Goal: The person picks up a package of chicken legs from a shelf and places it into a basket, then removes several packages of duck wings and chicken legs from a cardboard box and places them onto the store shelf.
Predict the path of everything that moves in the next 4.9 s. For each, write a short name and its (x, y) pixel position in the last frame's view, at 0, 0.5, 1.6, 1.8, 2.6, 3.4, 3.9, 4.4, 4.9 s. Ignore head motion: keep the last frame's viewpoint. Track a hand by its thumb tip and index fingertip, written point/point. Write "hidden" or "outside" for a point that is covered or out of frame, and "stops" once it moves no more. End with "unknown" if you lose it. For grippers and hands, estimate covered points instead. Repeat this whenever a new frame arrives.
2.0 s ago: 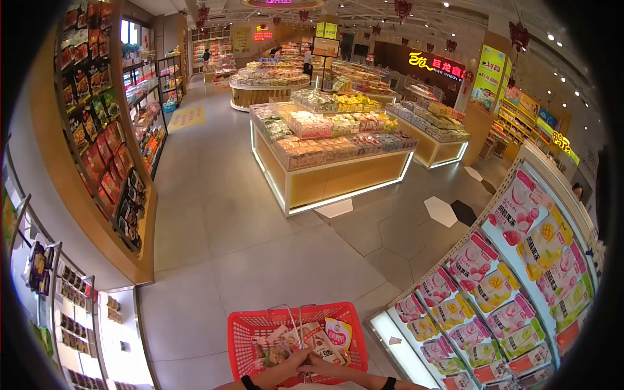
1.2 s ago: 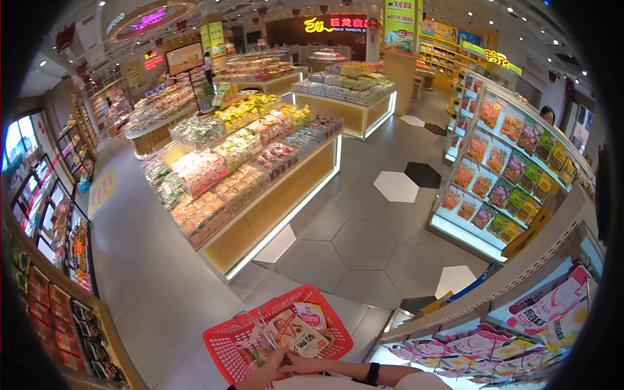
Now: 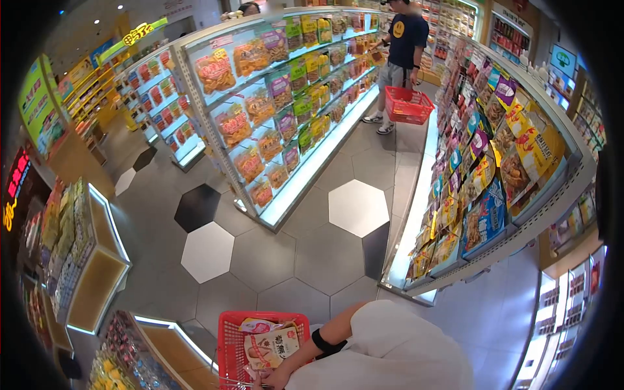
red shopping basket: (261, 351) (201, 289) (111, 238) (106, 221) (108, 174) (116, 153) stops
left hand: (253, 361)/(267, 360) (187, 289)/(198, 294) (106, 243)/(109, 245) (103, 225)/(104, 226) (107, 177)/(107, 180) (113, 153)/(113, 155) (110, 157)/(111, 159) stops
right hand: outside/(263, 384) (181, 330)/(187, 318) (102, 254)/(110, 253) (97, 234)/(104, 233) (96, 181)/(103, 182) (107, 159)/(113, 160) (106, 157)/(109, 160) stops

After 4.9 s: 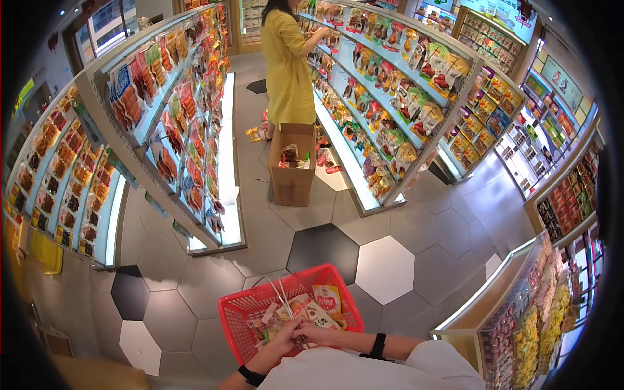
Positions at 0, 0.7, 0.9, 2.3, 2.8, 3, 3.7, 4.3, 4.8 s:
red shopping basket: (291, 315) (291, 307) (299, 301) (315, 302) (309, 311) (307, 310) (299, 306) (301, 298) (295, 301)
yellow chicken leg package: hidden hidden hidden hidden hidden hidden hidden (289, 304) (313, 287)
left hand: (298, 318)/(310, 324) (247, 307)/(251, 319) (252, 303)/(253, 316) (340, 320)/(337, 314) (325, 306)/(331, 313) (329, 312)/(338, 322) (335, 319)/(331, 330) (343, 319)/(329, 334) (347, 316)/(333, 332)
right hand: (291, 335)/(290, 336) (341, 302)/(346, 307) (360, 300)/(364, 306) (330, 314)/(324, 309) (314, 329)/(313, 325) (317, 336)/(315, 330) (273, 314)/(266, 304) (286, 306)/(284, 304) (323, 297)/(322, 297)

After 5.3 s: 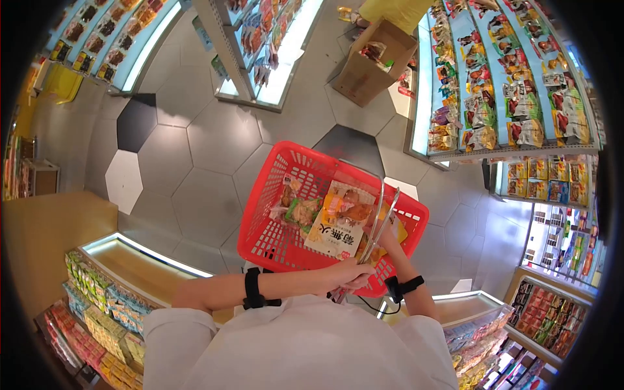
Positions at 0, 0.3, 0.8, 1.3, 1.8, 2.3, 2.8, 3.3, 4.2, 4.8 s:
red shopping basket: (331, 219) (352, 226) (356, 234) (355, 234) (347, 224) (369, 197) (410, 157) (423, 169) (396, 207) (401, 204)
yellow chicken leg package: (349, 208) (344, 207) (342, 211) (338, 216) (325, 215) (333, 190) (380, 134) (397, 158) (382, 179) (374, 190)
left hand: (373, 269)/(352, 279) (382, 270)/(359, 279) (377, 270)/(357, 279) (379, 268)/(359, 278) (372, 266)/(350, 273) (390, 246)/(379, 243) (419, 173)/(411, 180) unknown
right hand: (364, 228)/(367, 227) (357, 215)/(359, 210) (345, 210)/(349, 200) (341, 210)/(346, 201) (343, 208)/(346, 203) (400, 223)/(381, 218) (430, 180)/(429, 185) (439, 180)/(439, 184) (414, 227)/(412, 229) (403, 222)/(402, 225)

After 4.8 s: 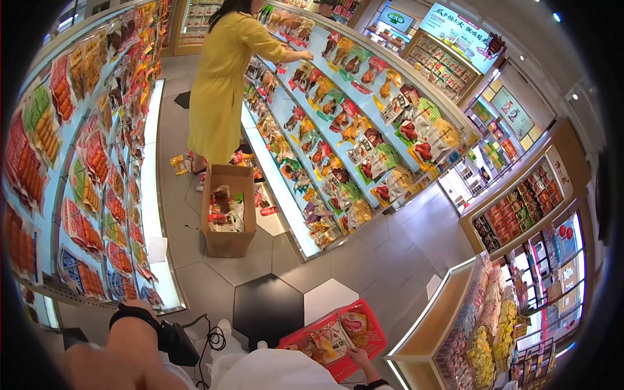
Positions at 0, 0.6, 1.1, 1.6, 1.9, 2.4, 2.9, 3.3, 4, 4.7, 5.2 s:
red shopping basket: (333, 341) (332, 334) (328, 311) (332, 291) (335, 280) (335, 270) (331, 271) (326, 276) (328, 274) (344, 266) (344, 266)
yellow chicken leg package: (307, 348) (313, 345) (316, 311) (329, 293) (335, 279) (338, 271) (331, 270) (325, 273) (318, 287) (360, 266) (370, 246)
right hand: (346, 352)/(347, 352) (359, 324)/(359, 329) (369, 296)/(367, 307) (342, 283)/(340, 291) (346, 270)/(344, 278) (341, 264)/(340, 269) (359, 261)/(361, 260) (353, 262)/(357, 259) (315, 287)/(315, 286) (363, 268)/(362, 268) (369, 255)/(369, 247)

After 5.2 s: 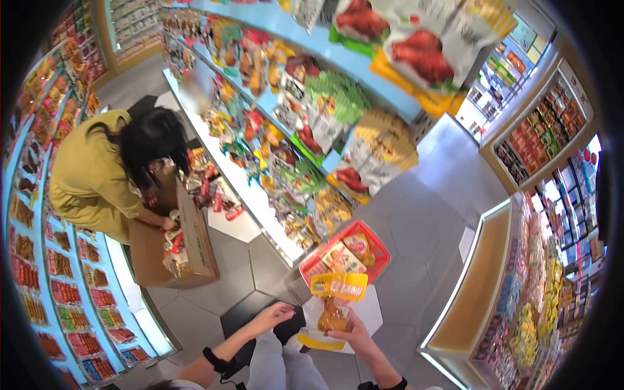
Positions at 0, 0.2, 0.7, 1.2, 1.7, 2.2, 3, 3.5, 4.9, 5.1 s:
yellow chicken leg package: (331, 312) (296, 300) (278, 125) (277, 23) outside outside (293, 79) stops
left hand: (291, 315)/(293, 308) (269, 350)/(269, 330) (122, 254)/(125, 234) (117, 204)/(122, 197) (131, 150)/(136, 146) (124, 159)/(130, 156) (101, 189)/(105, 188) (100, 199)/(104, 198) (138, 258)/(136, 260) (137, 252)/(135, 254)
right hand: (329, 332)/(336, 305) (283, 352)/(290, 317) (134, 125)/(175, 81) outside outside outside outside unknown

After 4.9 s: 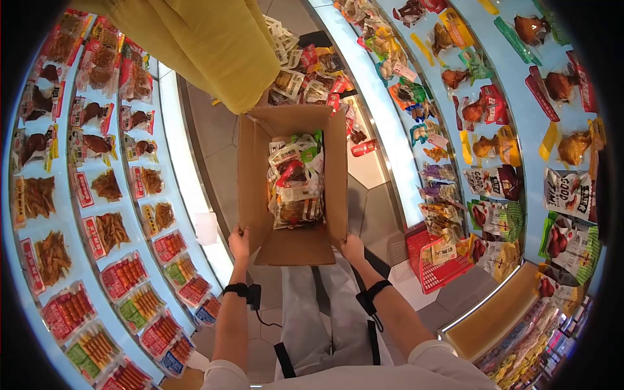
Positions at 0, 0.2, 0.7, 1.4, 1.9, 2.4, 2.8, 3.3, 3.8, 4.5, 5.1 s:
open cardboard box: (293, 185) (294, 187) (331, 205) (344, 199) (347, 201) (341, 193) (342, 195) (350, 198) stops
cream and red duck wing package: (289, 166) (293, 168) (320, 193) (335, 182) (334, 183) (328, 178) (330, 181) (355, 221) (285, 193) (241, 187) (170, 238)
cream and red meat snack package: hidden hidden hidden hidden hidden hidden hidden (343, 188) (343, 188) (340, 193) (461, 313)
left hand: (248, 227)/(241, 224) (248, 218)/(242, 217) (296, 256)/(293, 252) (313, 252)/(312, 251) (320, 247)/(314, 244) (302, 220)/(297, 214) (299, 225)/(296, 220) (327, 233)/(321, 224) (283, 209)/(286, 203) (242, 201)/(241, 194) (194, 325)/(224, 278)
right hand: (341, 239)/(344, 241) (346, 241)/(348, 240) (400, 241)/(402, 238) (420, 231)/(425, 229) (385, 220)/(389, 217) (330, 193)/(334, 187) (339, 193)/(344, 186) (367, 228)/(368, 227) (360, 212)/(356, 212) (346, 204)/(346, 205) (484, 338)/(480, 332)

